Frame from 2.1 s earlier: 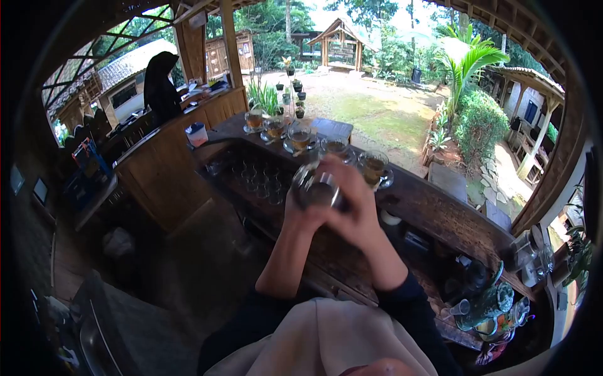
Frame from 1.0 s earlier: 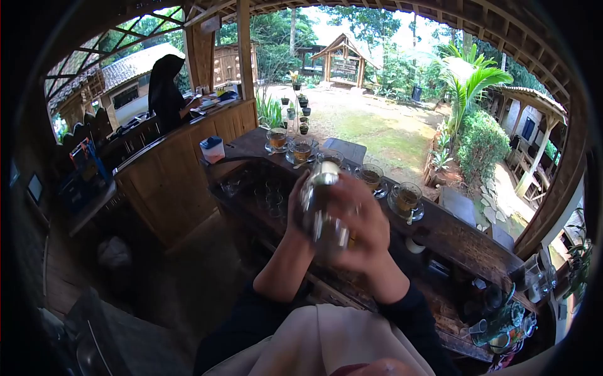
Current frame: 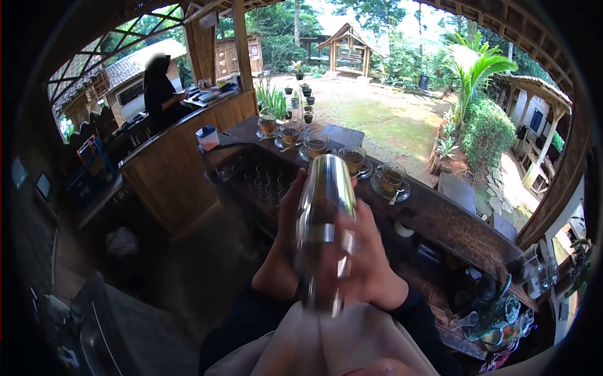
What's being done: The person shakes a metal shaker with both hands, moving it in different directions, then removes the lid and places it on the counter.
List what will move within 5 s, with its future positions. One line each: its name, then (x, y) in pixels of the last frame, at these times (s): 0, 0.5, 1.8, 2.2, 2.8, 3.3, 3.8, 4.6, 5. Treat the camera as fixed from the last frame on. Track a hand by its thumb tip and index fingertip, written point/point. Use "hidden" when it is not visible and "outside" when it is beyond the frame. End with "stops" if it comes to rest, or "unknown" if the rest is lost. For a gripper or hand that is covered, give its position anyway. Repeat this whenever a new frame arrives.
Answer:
stainless steel cocktail shaker: (324, 228) (345, 250) (285, 183) (278, 201) (291, 182) (307, 192) (333, 208) (354, 268) (327, 213)
left hand: (291, 176)/(327, 170) (313, 200)/(346, 197) (289, 173)/(307, 168) (268, 164)/(297, 166) (288, 167)/(311, 171) (296, 179)/(319, 175) (321, 193)/(340, 187) (315, 197)/(365, 190) (305, 181)/(335, 180)
right hand: (316, 283)/(322, 274) (350, 301)/(349, 298) (282, 201)/(286, 179) (269, 242)/(264, 239) (280, 198)/(284, 171) (301, 212)/(305, 183) (334, 226)/(339, 199) (346, 328)/(339, 343) (318, 241)/(320, 215)

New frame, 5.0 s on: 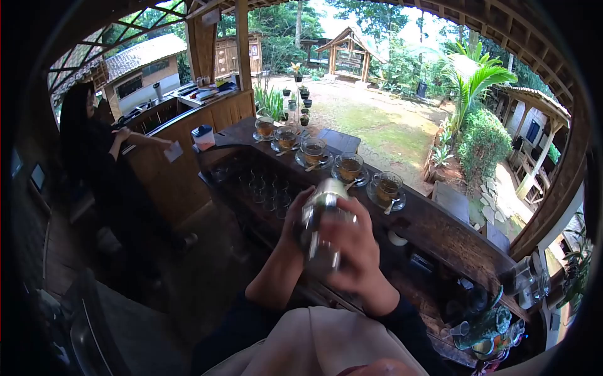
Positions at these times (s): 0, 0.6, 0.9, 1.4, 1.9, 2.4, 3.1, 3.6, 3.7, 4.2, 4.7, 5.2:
stainless steel cocktail shaker: (325, 224) (280, 242) (288, 193) (310, 189) (346, 198) (370, 199) (330, 213) (296, 186) (302, 161) (322, 165) (320, 181) (315, 181)
left hand: (302, 189)/(333, 190) (263, 173)/(298, 169) (275, 174)/(294, 172) (291, 173)/(317, 168) (321, 181)/(346, 177) (339, 169)/(366, 164) (299, 139)/(343, 150) (275, 135)/(313, 140) (293, 137)/(321, 142) (309, 145)/(333, 146) (297, 158)/(324, 154) (290, 168)/(315, 163)
right hand: (316, 254)/(319, 228) (271, 281)/(271, 278) (276, 232)/(276, 201) (301, 215)/(304, 192) (343, 236)/(342, 209) (369, 244)/(372, 218) (282, 294)/(279, 301) (269, 255)/(245, 269) (288, 204)/(260, 194) (306, 193)/(293, 177) (307, 207)/(313, 180) (297, 206)/(310, 177)

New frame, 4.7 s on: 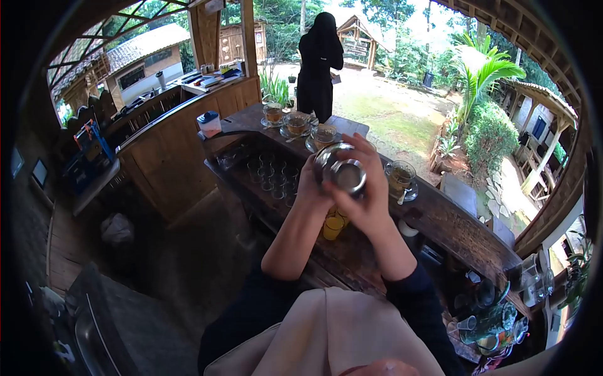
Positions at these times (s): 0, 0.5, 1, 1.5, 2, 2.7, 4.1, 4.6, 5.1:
stainless steel cocktail shaker: (340, 169) (333, 169) (314, 167) (312, 176) (305, 191) (302, 235) (451, 157) (554, 227) hidden
left hand: (313, 144)/(341, 140) (305, 155)/(331, 150) (305, 153)/(329, 148) (292, 166)/(317, 161) (290, 167)/(320, 163) (270, 182)/(311, 171) (438, 136)/(452, 144) (551, 178)/(559, 202) unknown
right hand: (329, 197)/(337, 169) (317, 196)/(331, 165) (307, 192)/(313, 163) (298, 217)/(299, 190) (296, 217)/(298, 189) (301, 289)/(295, 295) (437, 171)/(459, 143) (543, 243)/(576, 226) unknown

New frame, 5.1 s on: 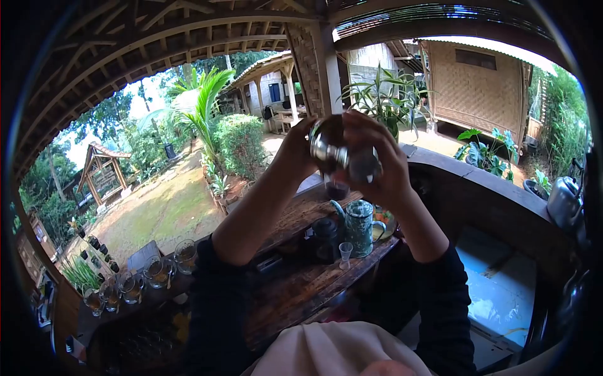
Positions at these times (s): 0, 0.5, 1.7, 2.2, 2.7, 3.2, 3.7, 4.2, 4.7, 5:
stainless steel cocktail shaker: (342, 150) (397, 144) (356, 192) (359, 193) (351, 180) (307, 232) (253, 283) (176, 342) (133, 375) (128, 351)
left hand: (318, 122)/(332, 119) (357, 114)/(364, 116) (332, 144)/(347, 97) (335, 119)/(359, 102) (334, 128)/(353, 119) (273, 201)/(281, 181) (203, 263)/(223, 239) (132, 337)/(138, 290) (99, 352)/(98, 325) (119, 339)/(125, 329)
right hand: (335, 171)/(345, 133) (394, 158)/(416, 125) (349, 250)/(353, 275) (348, 247)/(341, 260) (342, 221)/(349, 212) (327, 270)/(323, 271) (263, 300)/(253, 294) (197, 356)/(185, 354) outside (124, 369)/(111, 351)

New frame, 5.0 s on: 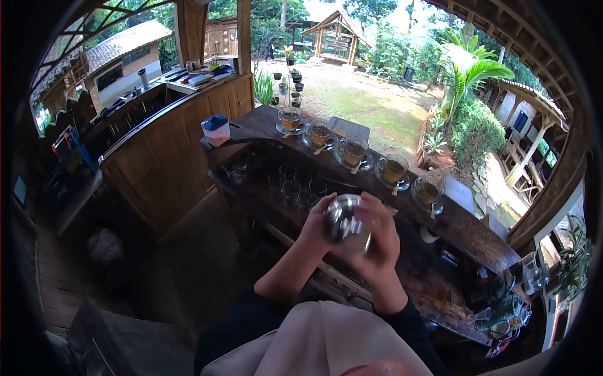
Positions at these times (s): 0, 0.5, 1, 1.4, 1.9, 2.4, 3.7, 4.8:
stainless steel cocktail shaker: (347, 222) (317, 220) (339, 275) (350, 364) outside outside hidden hidden
left hand: (327, 192)/(350, 193) (295, 196)/(314, 197) (320, 246)/(348, 243) (339, 336)/(362, 329) (327, 354)/(362, 349) outside outside outside
right hand: (341, 246)/(354, 219) (304, 244)/(321, 210) (333, 306)/(346, 278) outside outside outside unknown

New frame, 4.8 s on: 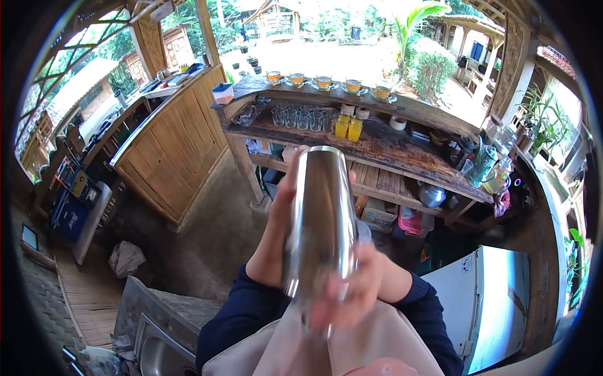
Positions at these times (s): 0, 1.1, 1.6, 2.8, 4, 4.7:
stainless steel cocktail shaker: (321, 233) (317, 164) (304, 141) (415, 87) (462, 98) (461, 67)
left hand: (282, 174)/(327, 160) (282, 126)/(319, 115) (279, 99)/(314, 99) (405, 80)/(418, 83) (464, 67)/(476, 61) (465, 60)/(471, 64)
right hand: (316, 296)/(314, 308) (308, 213)/(317, 216) (305, 187)/(298, 180) (416, 88)/(419, 78) (449, 129)/(450, 133) (451, 71)/(451, 61)

